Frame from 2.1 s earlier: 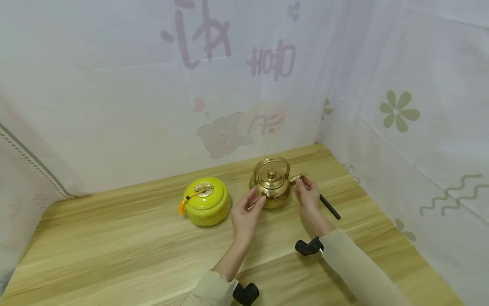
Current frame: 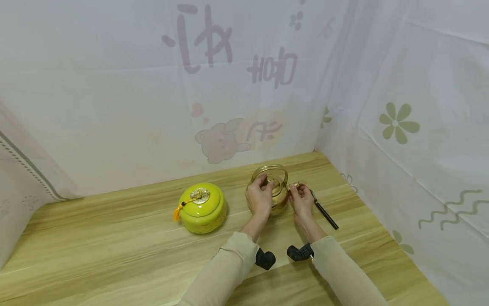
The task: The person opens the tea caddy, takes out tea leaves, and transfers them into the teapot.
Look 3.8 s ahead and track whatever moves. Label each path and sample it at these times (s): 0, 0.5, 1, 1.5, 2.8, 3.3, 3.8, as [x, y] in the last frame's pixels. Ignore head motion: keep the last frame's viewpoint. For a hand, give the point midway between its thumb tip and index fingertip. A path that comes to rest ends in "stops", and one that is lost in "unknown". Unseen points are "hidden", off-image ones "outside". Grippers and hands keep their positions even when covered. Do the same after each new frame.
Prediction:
gold teapot lid: [272, 185] [272, 185] [273, 186] [273, 185] [272, 186] [265, 191] [261, 217]
left hand: [264, 178] [264, 177] [265, 178] [264, 178] [263, 177] [259, 184] [252, 211]

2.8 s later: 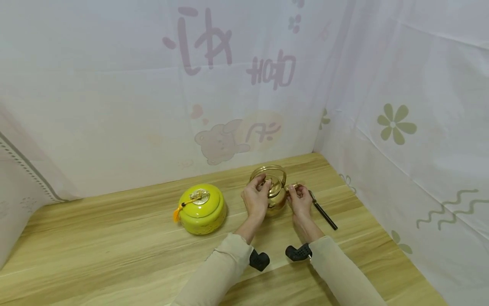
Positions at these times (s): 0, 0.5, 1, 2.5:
gold teapot lid: [271, 186] [265, 191] [260, 217] [257, 247]
left hand: [263, 178] [259, 185] [252, 211] [252, 244]

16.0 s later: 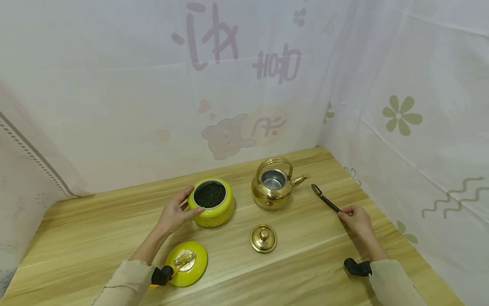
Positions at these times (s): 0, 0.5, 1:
black-handled tea scoop: [327, 201] [336, 195] [342, 168]
right hand: [337, 216] [345, 201] [351, 180]

